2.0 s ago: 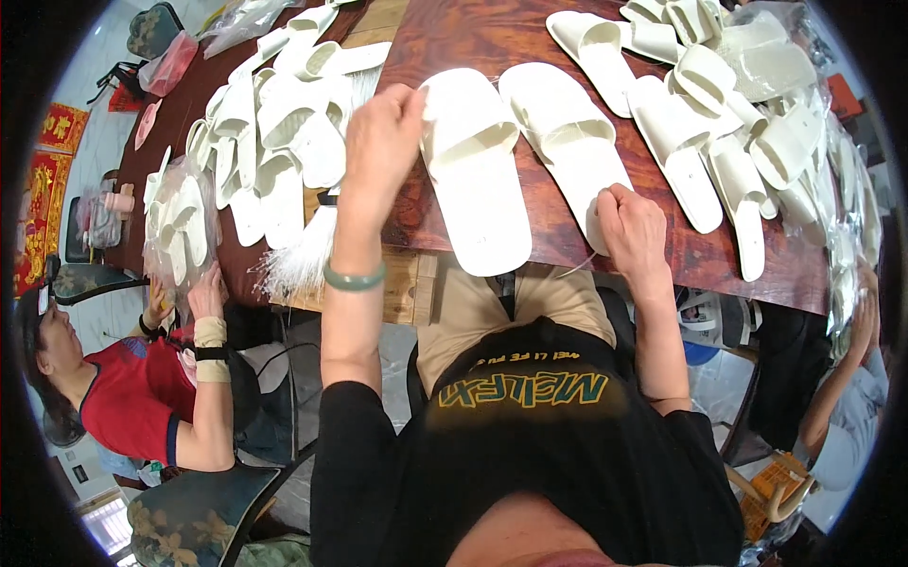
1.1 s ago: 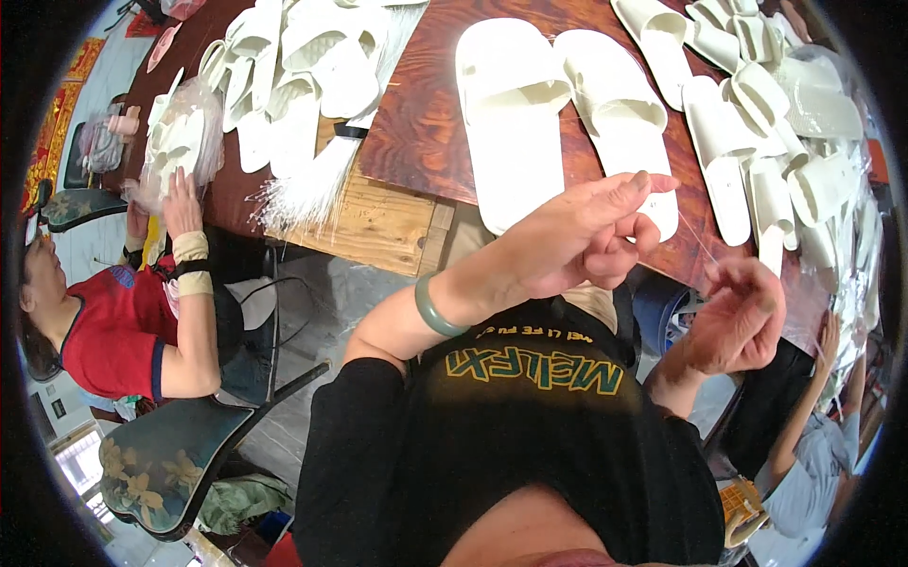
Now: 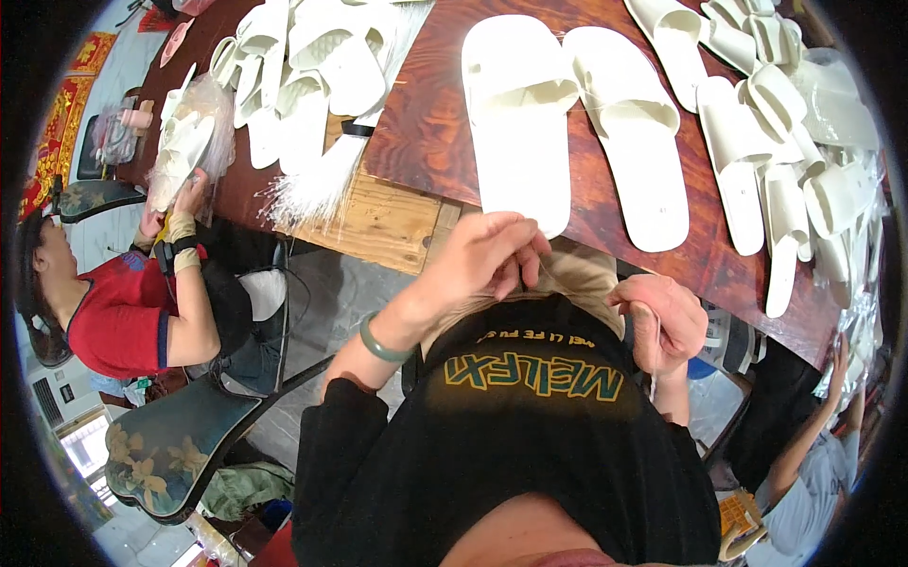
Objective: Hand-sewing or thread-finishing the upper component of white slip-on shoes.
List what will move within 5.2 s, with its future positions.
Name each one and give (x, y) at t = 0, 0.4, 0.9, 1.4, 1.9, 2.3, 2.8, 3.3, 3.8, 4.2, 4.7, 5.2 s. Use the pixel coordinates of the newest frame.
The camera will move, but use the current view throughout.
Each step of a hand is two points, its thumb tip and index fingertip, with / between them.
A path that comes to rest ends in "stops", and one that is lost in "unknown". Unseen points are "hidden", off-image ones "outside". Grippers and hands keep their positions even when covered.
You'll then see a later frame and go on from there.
white slipper, size 40: (631, 135) (631, 135) (631, 135) (631, 135) (628, 125) (627, 113) (625, 110) (624, 105) (626, 108) (626, 117) stops
thin clear plastic tag string: (575, 286) (547, 157) (569, 123) (598, 21) (601, 27) outside (577, 8) (580, 6) (572, 5) (572, 4) (572, 2) (583, 0)
left hand: (532, 224)/(542, 252) (535, 104)/(543, 122) (481, 9)/(462, 25) (596, 28)/(590, 43) (593, 36)/(591, 45) (577, 8)/(585, 21) (572, 14)/(567, 33) (587, 25)/(595, 35) (578, 23)/(577, 33) outside/(586, 1) outside outside/(574, 4)
right hand: (629, 298)/(625, 289) (566, 183)/(562, 168) (563, 149)/(557, 140) (651, 170)/(643, 178) (626, 124)/(632, 134) (620, 98)/(627, 104) (619, 93)/(627, 97) (614, 89)/(621, 96) (600, 94)/(608, 103) outside (585, 9)/(581, 9) (591, 6)/(589, 2)

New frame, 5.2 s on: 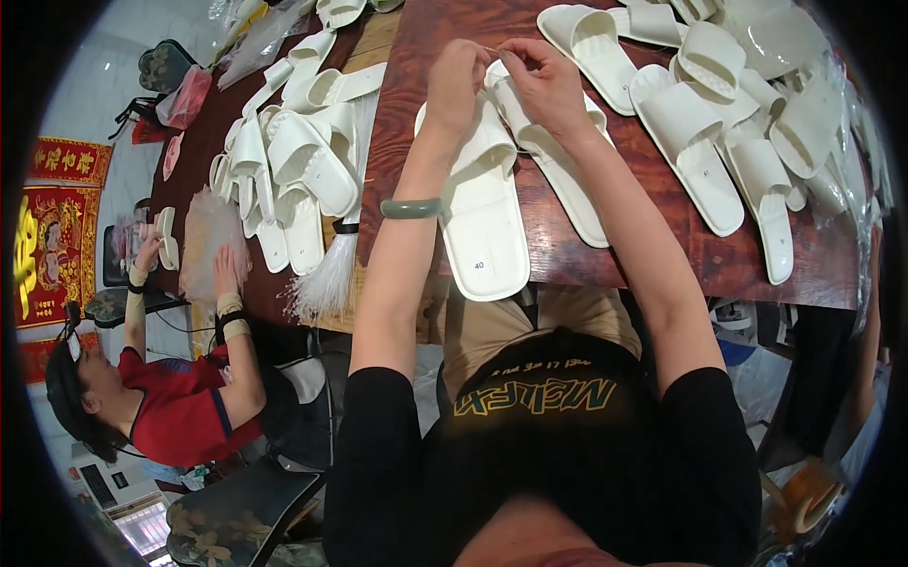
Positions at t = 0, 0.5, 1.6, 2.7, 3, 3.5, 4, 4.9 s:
left hand: (473, 49)/(486, 58) (475, 51)/(490, 62) (482, 55)/(494, 70) (477, 56)/(498, 65) (485, 52)/(504, 63) (487, 55)/(501, 62) (487, 56)/(500, 65) (494, 61)/(505, 72)

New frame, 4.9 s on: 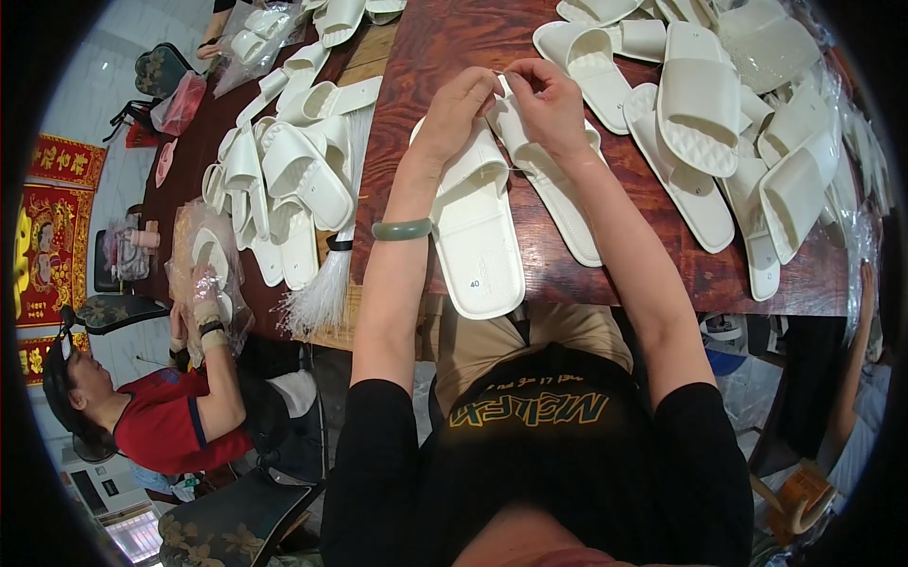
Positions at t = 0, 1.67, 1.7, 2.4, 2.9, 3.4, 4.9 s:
white slipper, size 40: (472, 215) (349, 140) (329, 121) (298, 88) stops
white slipper, size 40: (553, 174) (406, 95) (380, 85) (367, 70) (351, 76) stops
white slipper, size 41: (699, 99) (699, 99) (699, 99) (699, 99) (699, 99) (627, 104) (462, 215)
white slipper, size 41: (799, 191) (799, 191) (799, 191) (799, 191) (787, 186) (699, 149) (560, 180)
left hand: (490, 79)/(500, 91) (356, 75)/(361, 81) (329, 62)/(336, 72) (380, 44)/(370, 47) (489, 108)/(482, 114) (499, 118)/(488, 122) (478, 243)/(443, 183)
right hand: (508, 76)/(507, 72) (570, 69)/(563, 76) (554, 72)/(547, 83) (511, 94)/(515, 95) (804, 163)/(813, 142) (699, 102)/(686, 89) (542, 220)/(533, 204)

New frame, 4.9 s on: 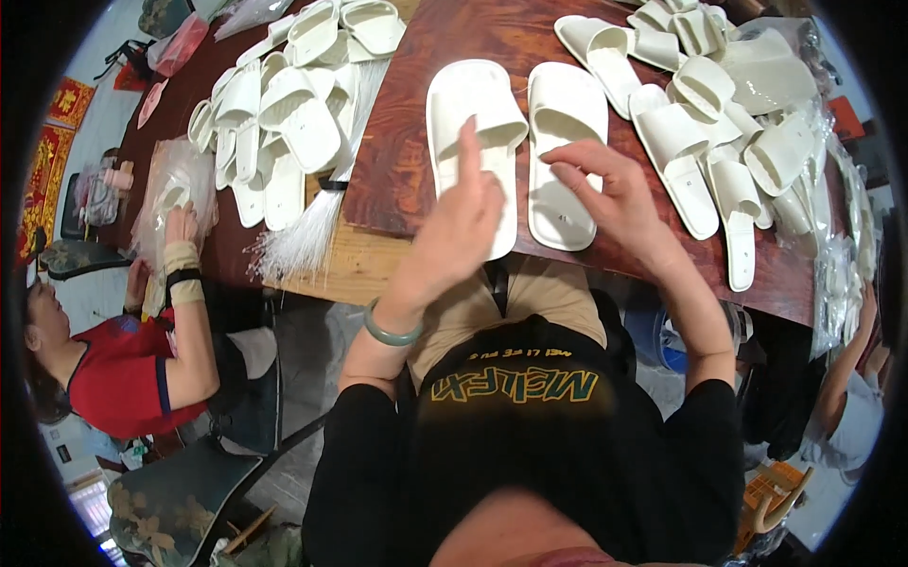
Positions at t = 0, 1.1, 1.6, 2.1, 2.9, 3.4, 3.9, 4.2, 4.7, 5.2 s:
thin clear plastic tag string: hidden (517, 158) (509, 187) (492, 143) hidden hidden hidden hidden hidden hidden
left hand: (493, 186)/(466, 126) (504, 147)/(522, 161) (513, 134)/(528, 136) (474, 86)/(458, 95) (550, 52)/(553, 62) (549, 69)/(547, 77) (539, 56)/(540, 64) (550, 60)/(551, 73) (565, 66)/(567, 74) (544, 57)/(541, 67)
right hand: (558, 173)/(551, 157) (525, 171)/(520, 185) (507, 192)/(518, 210) (514, 181)/(521, 195) (580, 201)/(569, 174) (525, 238)/(514, 209) (568, 157)/(570, 150) (564, 149)/(561, 130) (565, 148)/(563, 132) (571, 140)/(571, 127)

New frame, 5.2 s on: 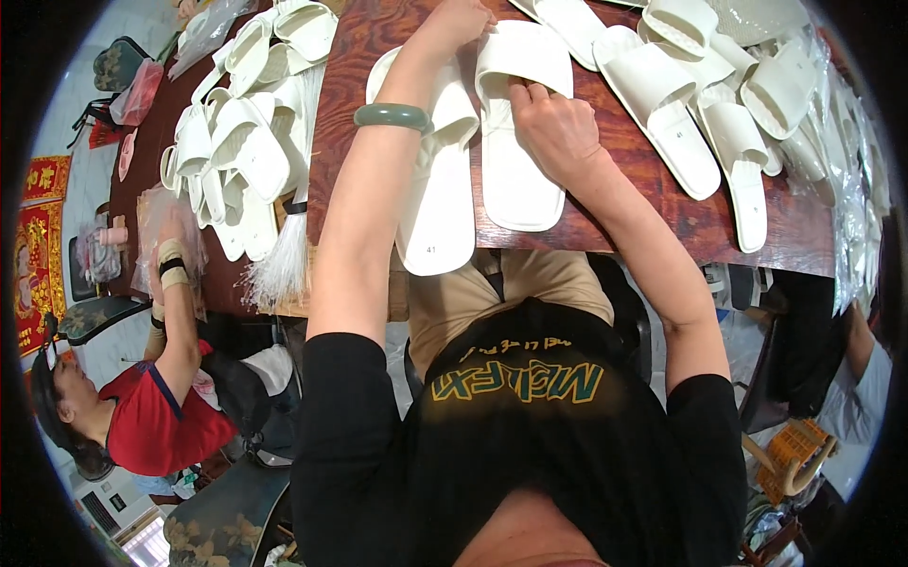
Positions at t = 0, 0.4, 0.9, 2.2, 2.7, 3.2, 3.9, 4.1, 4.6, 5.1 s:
thin clear plastic tag string: hidden hidden (456, 20) (446, 10) (472, 1) outside (468, 2) (470, 6) (469, 17) (467, 21)
left hand: (488, 18)/(487, 31) (470, 13)/(474, 19) outside outside (449, 10)/(463, 13) (459, 15)/(467, 10) (439, 8)/(442, 7) (450, 11)/(452, 10) (459, 15)/(463, 14) (457, 20)/(463, 16)
right hand: (530, 107)/(527, 92) (534, 107)/(528, 92) (474, 31)/(477, 17) (481, 10)/(468, 9) (491, 2)/(487, 1) (491, 1)/(475, 5) (496, 3)/(483, 9) (481, 17)/(474, 19) (478, 24)/(476, 26) (475, 27)/(473, 28)

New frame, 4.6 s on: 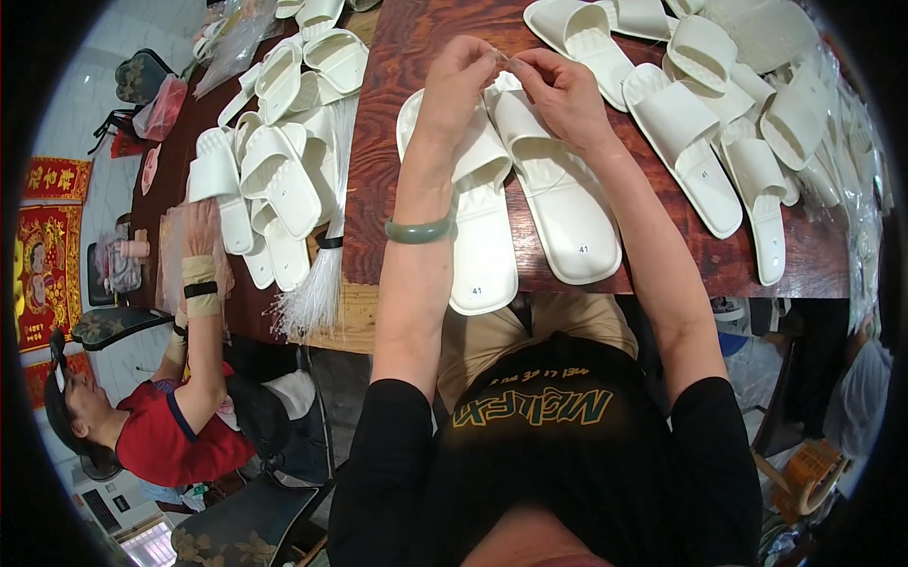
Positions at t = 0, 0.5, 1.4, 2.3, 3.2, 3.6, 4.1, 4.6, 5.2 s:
white slipper, size 41: (478, 203) (478, 203) (478, 203) (478, 203) (478, 203) (444, 164) (397, 184) (378, 174) (211, 213)
white slipper, size 41: (558, 179) (558, 179) (558, 179) (558, 179) (558, 179) (547, 166) (467, 177) (446, 185) (255, 177)
white slipper: (759, 203) (759, 203) (759, 203) (759, 203) (759, 203) (759, 203) (759, 203) (753, 171) (757, 197)
left hand: (494, 55)/(498, 53) (492, 60)/(498, 56) (495, 65)/(500, 65) (501, 65)/(503, 66) (439, 443)/(426, 398) (521, 139)/(448, 109) (419, 114)/(412, 94) (393, 143)/(387, 113) (228, 169)/(225, 169)
right hand: (513, 64)/(509, 66) (510, 67)/(507, 67) (509, 71)/(504, 73) (517, 66)/(515, 72) (567, 43)/(561, 45) (552, 42)/(543, 44) (555, 127)/(554, 122) (744, 175)/(768, 145) (718, 154)/(710, 134)

